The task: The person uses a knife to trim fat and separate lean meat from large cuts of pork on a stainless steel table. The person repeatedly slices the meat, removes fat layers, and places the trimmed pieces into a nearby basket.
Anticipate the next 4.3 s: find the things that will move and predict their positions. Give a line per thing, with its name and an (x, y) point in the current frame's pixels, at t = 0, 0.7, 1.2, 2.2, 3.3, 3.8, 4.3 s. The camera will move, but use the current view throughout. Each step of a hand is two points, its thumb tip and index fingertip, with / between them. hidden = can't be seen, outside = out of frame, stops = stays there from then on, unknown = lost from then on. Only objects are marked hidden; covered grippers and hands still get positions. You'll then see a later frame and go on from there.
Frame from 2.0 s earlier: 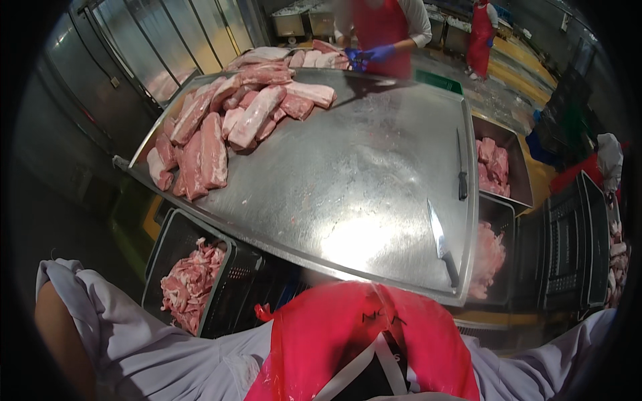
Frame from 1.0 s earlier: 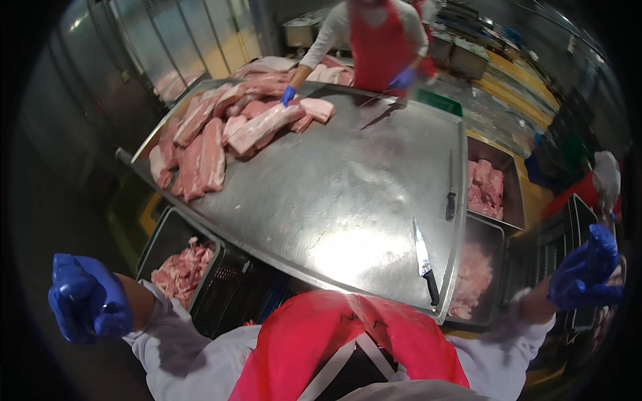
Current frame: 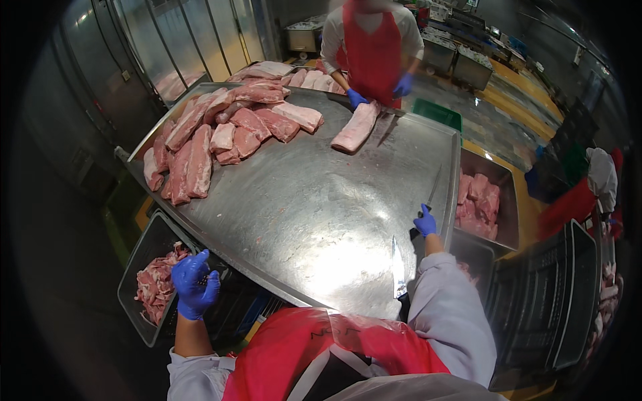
large black-handled knife: (399, 277) (399, 277) (396, 286) (382, 235) (360, 237) (382, 264) (396, 329)
black-handled honing steel: (431, 200) (332, 243) (318, 246) (348, 267) (333, 251) (366, 270) (391, 233)
left hand: (214, 273)/(206, 253) (319, 275)/(317, 278) (299, 271)/(300, 269) (318, 282)/(315, 280) (284, 272)/(281, 265) (325, 282)/(322, 276) (382, 259)/(381, 249)
right hand: (413, 221)/(418, 203) (321, 276)/(323, 258) (398, 310)/(411, 291) (372, 247)/(383, 230) (366, 260)/(365, 263) (382, 293)/(382, 300) (413, 299)/(409, 302)

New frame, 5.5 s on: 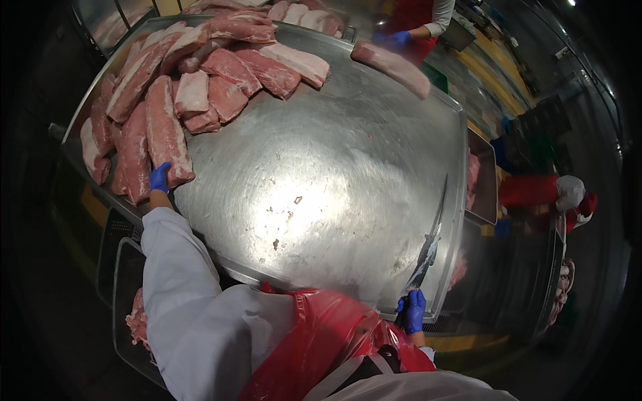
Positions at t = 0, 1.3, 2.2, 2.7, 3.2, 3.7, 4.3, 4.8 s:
large black-handled knife: (418, 274) (430, 248) (429, 221) (424, 230) (447, 263) (418, 222) (407, 231) (408, 263)
long pork loin: (167, 130) (392, 239) (399, 251) (394, 250) (403, 243) (392, 248) (394, 246) (382, 252)
left hand: (168, 161)/(169, 161) (345, 246)/(326, 210) (368, 274)/(356, 241) (367, 276)/(361, 247) (416, 209)/(403, 201) (414, 204)/(410, 206) (424, 197)/(418, 199) (418, 180)/(413, 179)
right hand: (412, 289)/(408, 292) (425, 256)/(426, 248) (427, 229)/(431, 215) (424, 234)/(428, 222) (447, 266)/(456, 251) (416, 227)/(423, 210) (411, 232)/(414, 212) (412, 267)/(408, 244)

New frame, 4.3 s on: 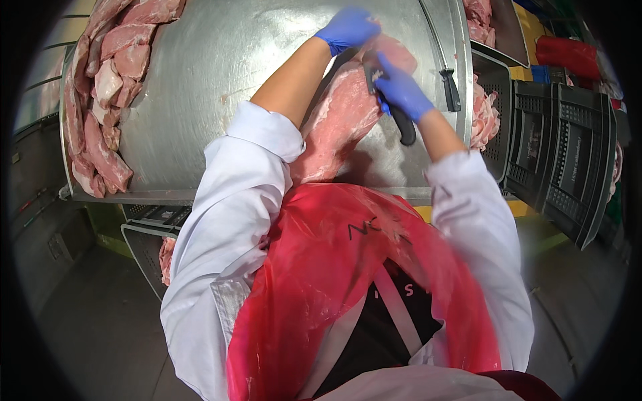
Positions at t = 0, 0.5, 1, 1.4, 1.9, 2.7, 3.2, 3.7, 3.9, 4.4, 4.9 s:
large black-handled knife: (374, 82) (380, 129) (353, 131) (362, 173) (319, 175) (402, 119) (426, 121) (435, 153) (442, 154) (432, 150) (400, 145)
long pork loin: (346, 110) (332, 123) (332, 123) (332, 123) (332, 123) (332, 123) (349, 102) (285, 90) (288, 100) (271, 88) (269, 98)
thin strip of pork fat: (369, 42) (344, 46) (309, 52) (274, 81) (204, 150) hidden hidden hidden hidden hidden hidden
left hand: (380, 30)/(375, 35) (349, 10)/(347, 11) outside outside (46, 129)/(55, 111) (186, 315)/(183, 320) (347, 136)/(319, 98) (273, 103)/(283, 110) (278, 125)/(268, 109) (275, 94)/(256, 69) (279, 77)/(245, 53)
right hand: (378, 82)/(379, 54) (385, 136)/(375, 101) (366, 144)/(349, 108) (372, 182)/(356, 149) (324, 180)/(305, 150) (401, 126)/(403, 101) (422, 143)/(432, 118) (425, 175)/(439, 154) (431, 176)/(446, 156) (427, 173)/(438, 154) (399, 160)/(403, 144)

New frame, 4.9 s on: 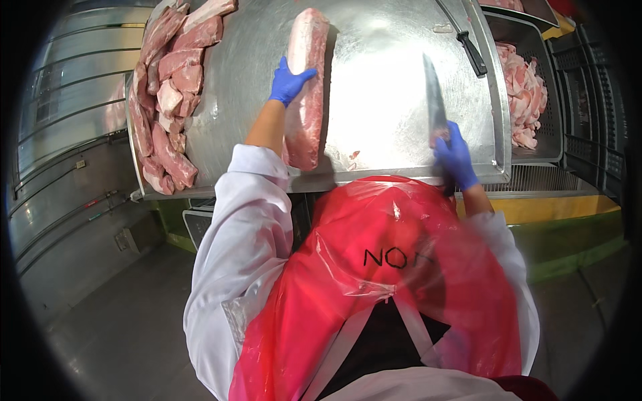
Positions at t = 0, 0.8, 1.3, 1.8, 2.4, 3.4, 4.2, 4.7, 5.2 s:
large black-handled knife: (437, 122) (356, 34) (356, 76) (401, 190) (463, 163) (327, 84) (312, 133) (346, 179) (331, 126)
long pork loin: (306, 90) (333, 83) (335, 88) (340, 79) (313, 97) (311, 105) (313, 114) stops
wide strip of pork trimming: hidden hidden hidden hidden hidden (310, 42) (260, 101) (186, 214) (178, 264)
left hand: (313, 72)/(283, 56) (343, 63)/(305, 41) (341, 56)/(301, 38) (348, 48)/(313, 34) (295, 69)/(300, 73) (301, 25)/(305, 17) (224, 40)/(235, 30) (100, 164)/(97, 146) (134, 310)/(130, 300)
right hand: (437, 138)/(441, 122) (351, 43)/(358, 21) (358, 87)/(360, 61) (420, 217)/(414, 182) (468, 191)/(477, 153) (338, 89)/(319, 71) (330, 137)/(310, 119) (347, 173)/(318, 159) (343, 133)/(319, 112)

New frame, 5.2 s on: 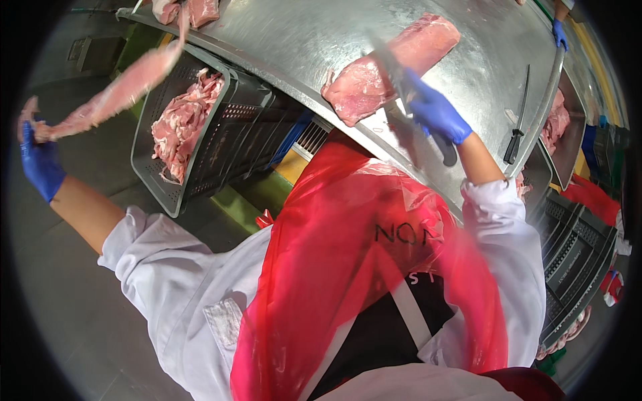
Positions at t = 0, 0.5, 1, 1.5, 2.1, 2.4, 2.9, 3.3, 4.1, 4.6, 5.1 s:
large black-handled knife: (405, 90) (406, 70) (441, 63) (398, 102) (432, 124) (392, 99) (389, 172) (387, 159) (447, 132) (470, 155) (470, 168)
long pork loin: (389, 68) (388, 69) (416, 65) (423, 66) (423, 66) (423, 66) (423, 66) (423, 66) (423, 66) (426, 62) (406, 49)
wide strip of pork trimming: (122, 92) (180, 134) hidden hidden hidden hidden hidden hidden hidden hidden hidden
small fatty pork scrap: hidden hidden hidden hidden (392, 115) (390, 114) (376, 113) (366, 113) (185, 127) hidden hidden
left hand: (40, 121)/(44, 105) (349, 74)/(345, 69) (376, 108)/(376, 101) (354, 75)/(351, 67) (397, 101)/(396, 102) (388, 102)/(386, 104) (366, 100)/(365, 103) (363, 103)/(363, 107) (186, 130)/(174, 122) (428, 83)/(413, 38) (416, 62)/(401, 19)
right hand: (411, 103)/(406, 72) (409, 92)/(414, 60) (438, 90)/(449, 61) (399, 126)/(409, 94) (416, 154)/(441, 123) (390, 143)/(401, 107) (385, 208)/(399, 171) (392, 177)/(399, 143) (445, 149)/(459, 123) (465, 170)/(481, 151) (464, 188)/(483, 168)

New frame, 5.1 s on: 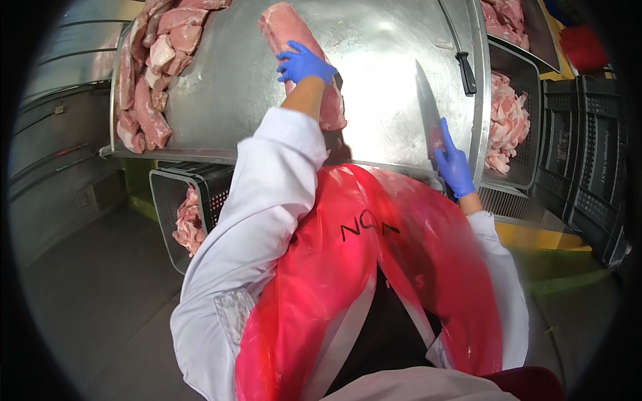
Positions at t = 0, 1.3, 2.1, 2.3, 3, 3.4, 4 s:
large black-handled knife: (432, 128) (379, 69) (361, 77) (357, 71) (427, 112) (349, 54) (347, 68)
long pork loin: (305, 66) (294, 71) (301, 77) (300, 78) (311, 77) (305, 82) (285, 75)
left hand: (324, 67)/(283, 44) (291, 81)/(289, 58) (302, 86)/(304, 65) (301, 89)/(303, 67) (344, 57)/(339, 54) (324, 48)/(320, 47) (280, 37)/(281, 41)
right hand: (439, 151)/(446, 119) (378, 84)/(389, 57) (358, 87)/(367, 59) (354, 83)/(363, 55) (421, 131)/(439, 104) (352, 67)/(353, 41) (352, 71)/(337, 53)

